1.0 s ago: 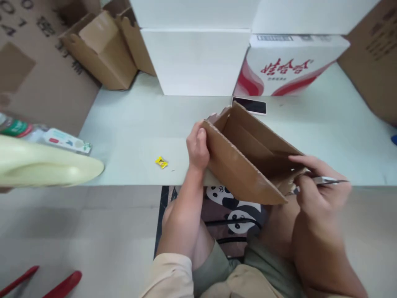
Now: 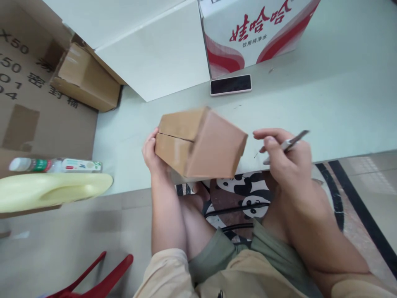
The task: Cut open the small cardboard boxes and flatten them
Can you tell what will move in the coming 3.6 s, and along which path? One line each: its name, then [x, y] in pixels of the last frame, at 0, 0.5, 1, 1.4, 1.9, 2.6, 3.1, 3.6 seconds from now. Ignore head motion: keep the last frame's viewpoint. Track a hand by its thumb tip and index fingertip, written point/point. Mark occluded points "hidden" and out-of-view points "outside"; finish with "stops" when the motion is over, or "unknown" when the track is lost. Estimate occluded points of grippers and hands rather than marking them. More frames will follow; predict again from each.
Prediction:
small brown cardboard box: [200, 144] [196, 109] [186, 104] [186, 105] [169, 91] [208, 113] [212, 121] [217, 122]
utility knife: [288, 144] [256, 160] [240, 143] [235, 147] [233, 159] [250, 144] [261, 141] [266, 143]
left hand: [153, 136]/[159, 131] [166, 144]/[184, 140] [163, 140]/[174, 134] [165, 143]/[175, 135] [155, 138]/[170, 126] [174, 139]/[182, 136] [183, 140]/[183, 138] [181, 141]/[181, 141]
right hand: [263, 137]/[251, 135] [233, 160]/[221, 135] [240, 145]/[244, 158] [235, 150]/[236, 163] [235, 162]/[242, 173] [236, 145]/[234, 146] [244, 143]/[238, 148] [251, 142]/[248, 146]

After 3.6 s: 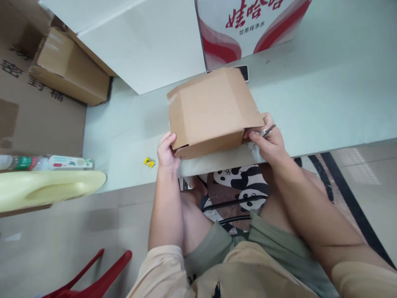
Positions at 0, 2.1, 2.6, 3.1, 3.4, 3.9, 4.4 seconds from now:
small brown cardboard box: [214, 113] [220, 165] [219, 148] [199, 126] [201, 127] [204, 115] [245, 105]
utility knife: [264, 134] hidden [284, 120] [271, 130] [273, 128] [263, 135] [252, 159]
right hand: [249, 133]/[245, 138] [246, 131]/[247, 138] [272, 111]/[259, 121] [252, 122]/[253, 120] [251, 122]/[258, 117] [247, 125]/[251, 130] [257, 126]/[247, 130]

